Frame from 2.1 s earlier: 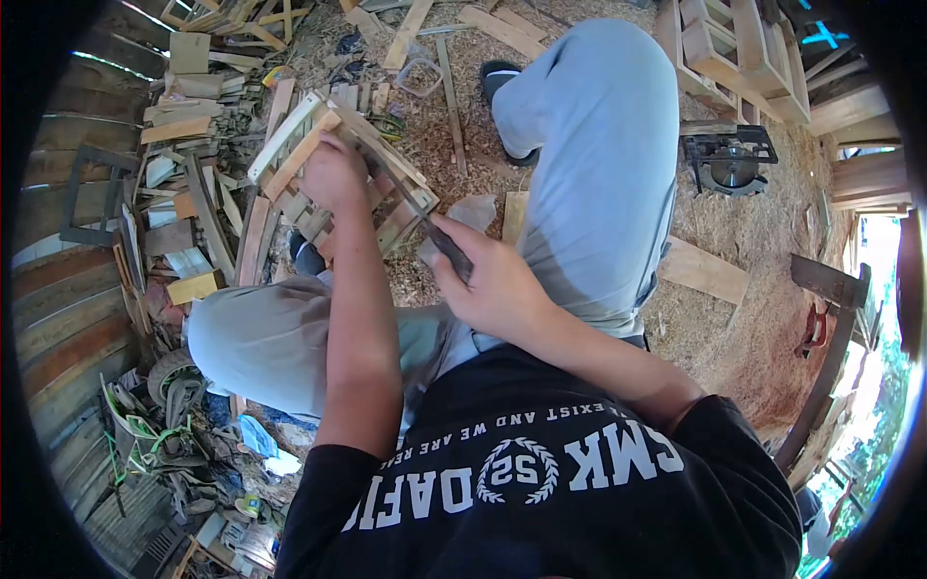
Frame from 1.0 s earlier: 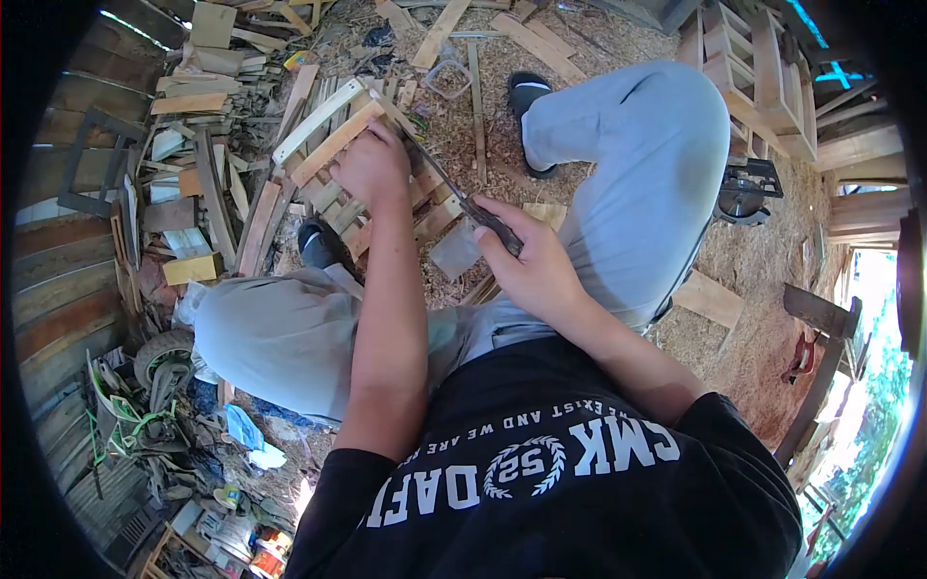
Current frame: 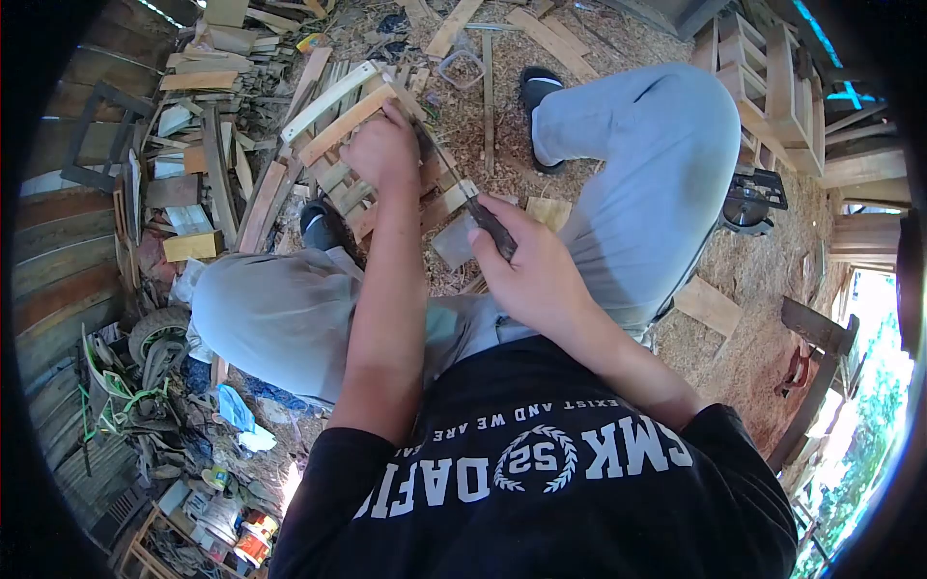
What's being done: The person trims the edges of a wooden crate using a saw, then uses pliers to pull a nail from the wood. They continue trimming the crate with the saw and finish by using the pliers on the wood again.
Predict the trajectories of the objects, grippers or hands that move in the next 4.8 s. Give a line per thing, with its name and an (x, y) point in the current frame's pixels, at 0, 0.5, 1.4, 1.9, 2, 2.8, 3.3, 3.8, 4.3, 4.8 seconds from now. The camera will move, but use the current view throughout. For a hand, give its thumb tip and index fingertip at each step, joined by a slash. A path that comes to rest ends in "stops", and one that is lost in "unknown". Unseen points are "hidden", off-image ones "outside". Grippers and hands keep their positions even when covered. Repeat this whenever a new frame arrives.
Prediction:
hand saw with dark handle: (456, 179) (453, 163) (439, 147) (445, 144) (462, 131) (444, 144) (443, 135) (449, 129) (461, 127) (462, 163)
left hand: (390, 105)/(385, 134) (382, 101)/(384, 128) (384, 103)/(384, 122) (385, 107)/(384, 129) (383, 103)/(384, 124) (393, 117)/(386, 123) (395, 113)/(388, 118) (397, 111)/(392, 120) (389, 116)/(385, 122) (390, 124)/(353, 108)
right hand: (481, 236)/(488, 209) (477, 192)/(482, 182) (471, 185)/(477, 169) (477, 183)/(483, 165) (484, 170)/(494, 157) (437, 153)/(441, 150) (438, 148)/(440, 145) (443, 135)/(446, 139) (452, 126)/(465, 112) (496, 173)/(496, 162)

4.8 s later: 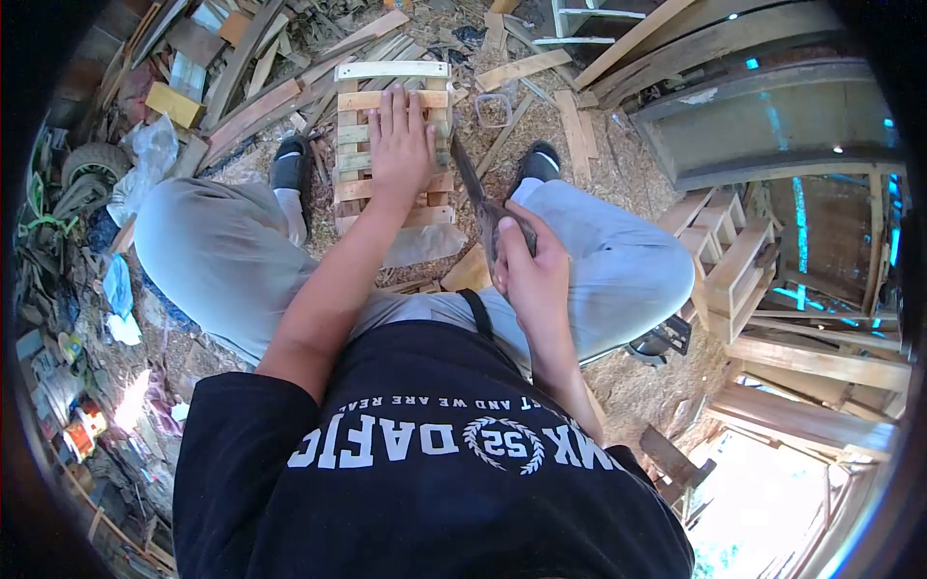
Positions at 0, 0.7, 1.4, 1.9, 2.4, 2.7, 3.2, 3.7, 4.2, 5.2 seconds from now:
hand saw with dark handle: (479, 200) (465, 217) (461, 226) (459, 226) (457, 228) (465, 233) (467, 217) (467, 222) (470, 231) (470, 219)
right hand: (503, 224)/(501, 213) (495, 226)/(493, 217) (484, 253)/(482, 229) (472, 273)/(472, 245) (465, 271)/(473, 248) (472, 283)/(478, 263) (473, 258)/(478, 239) (466, 267)/(476, 246) (467, 279)/(474, 257) (467, 264)/(474, 246)

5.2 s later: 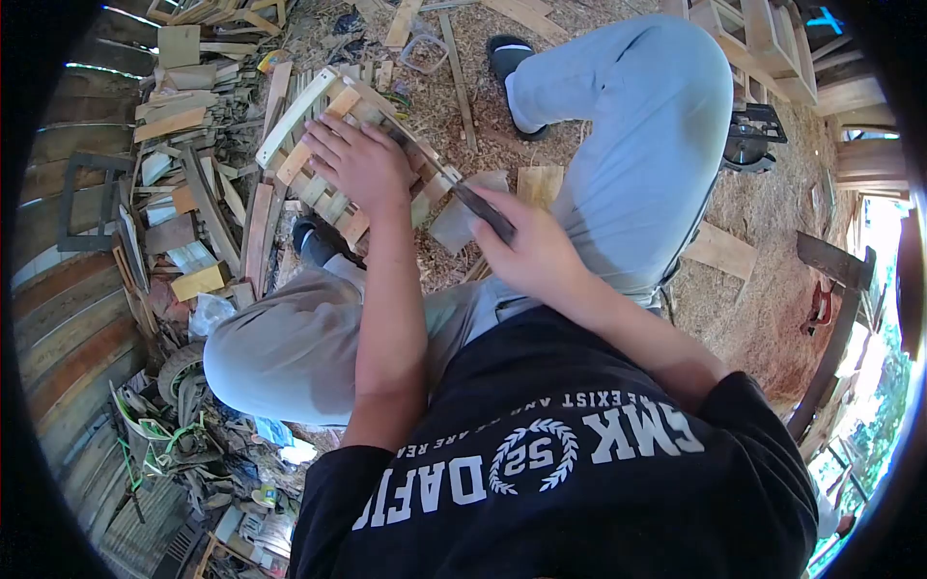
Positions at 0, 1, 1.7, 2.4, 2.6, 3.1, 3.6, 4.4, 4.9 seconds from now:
hand saw with dark handle: (443, 175) (435, 165) (422, 171) (438, 183) (439, 197) (454, 188) (431, 152) (457, 178) (440, 174)
right hand: (474, 221)/(473, 194) (464, 209)/(465, 181) (459, 213)/(457, 180) (469, 232)/(468, 195) (459, 248)/(452, 213) (476, 242)/(474, 208) (451, 197)/(451, 168) (488, 228)/(488, 213) (470, 226)/(469, 192)

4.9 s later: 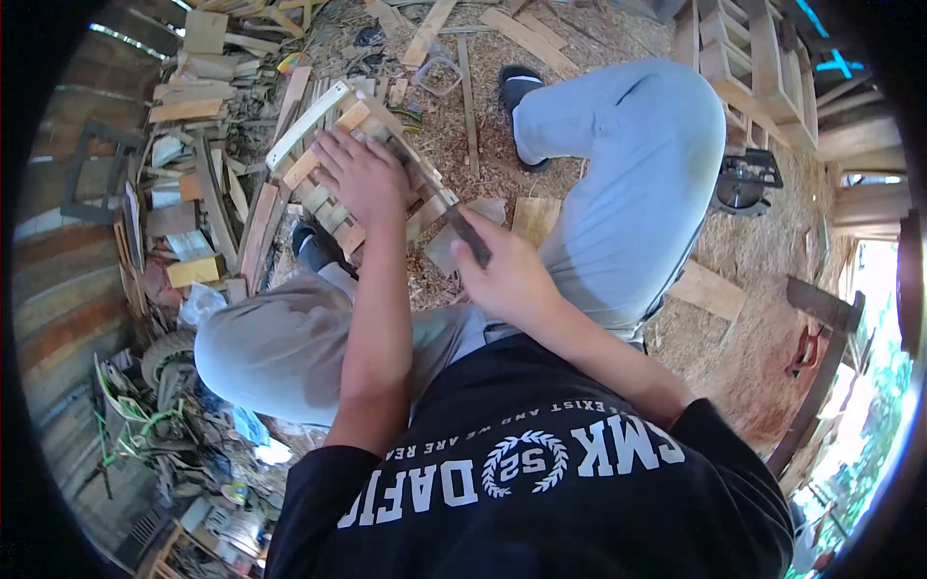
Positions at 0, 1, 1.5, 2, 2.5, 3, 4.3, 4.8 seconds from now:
hand saw with dark handle: (440, 200) (418, 182) (436, 190) (460, 207) (458, 192) (469, 179) (429, 154) (445, 173)
left hand: (369, 139)/(330, 128) (377, 135)/(335, 121) (379, 138)/(336, 125) (380, 133)/(340, 118) (384, 131)/(348, 113) (395, 122)/(359, 102) stops
right hand: (463, 252)/(466, 220) (430, 226)/(423, 183) (451, 229)/(459, 193) (490, 254)/(484, 220) (488, 241)/(483, 207) (480, 248)/(490, 199) (443, 181)/(448, 161) (469, 200)/(471, 178)

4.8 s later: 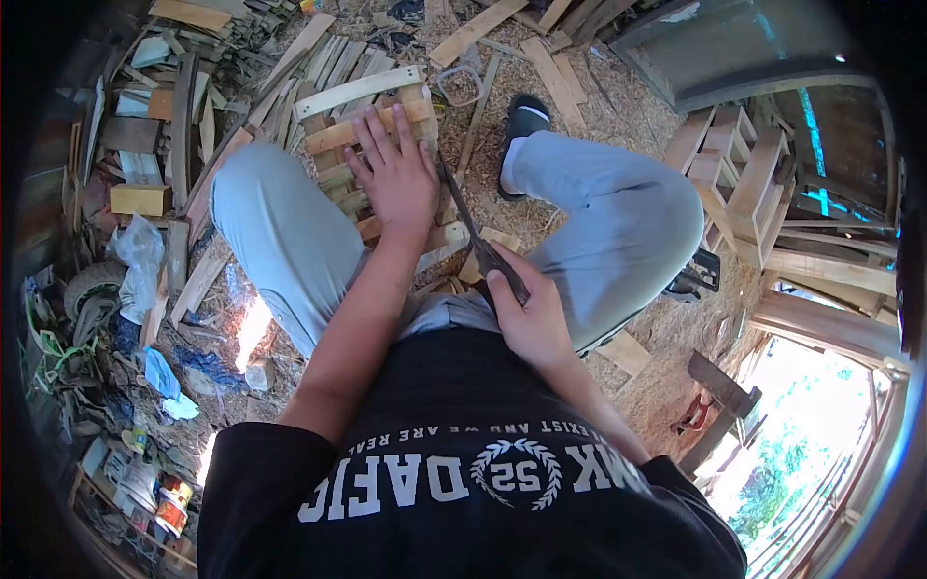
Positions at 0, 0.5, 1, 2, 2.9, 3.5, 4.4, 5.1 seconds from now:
hand saw with dark handle: (472, 234) (470, 223) (485, 244) (492, 243) (483, 231) (493, 253) (488, 247) (497, 263)
left hand: (421, 143)/(395, 104) (424, 139)/(401, 102) (427, 140)/(407, 105) (407, 109)/(393, 104) (411, 102)/(396, 107) (409, 104)/(395, 107) (420, 102)/(405, 109) (415, 98)/(401, 104)
right hand: (490, 273)/(491, 245) (480, 268)/(486, 237) (492, 300)/(499, 266) (489, 297)/(501, 263) (480, 280)/(490, 249) (494, 303)/(503, 269) (486, 296)/(497, 262) (496, 317)/(507, 283)

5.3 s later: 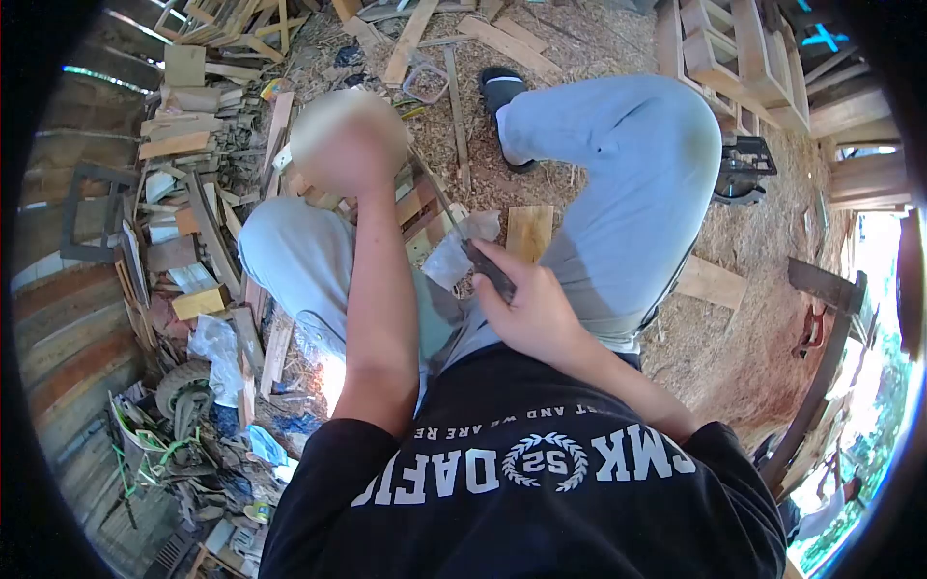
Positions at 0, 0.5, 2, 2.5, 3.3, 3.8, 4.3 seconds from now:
hand saw with dark handle: (458, 229) (452, 215) (450, 208) (447, 206) (448, 210) (419, 157) (416, 110)
right hand: (484, 287)/(484, 252) (477, 260)/(477, 225) (477, 255)/(475, 220) (473, 249)/(477, 211) (483, 277)/(489, 262) (398, 111)/(398, 106) (362, 41)/(369, 55)

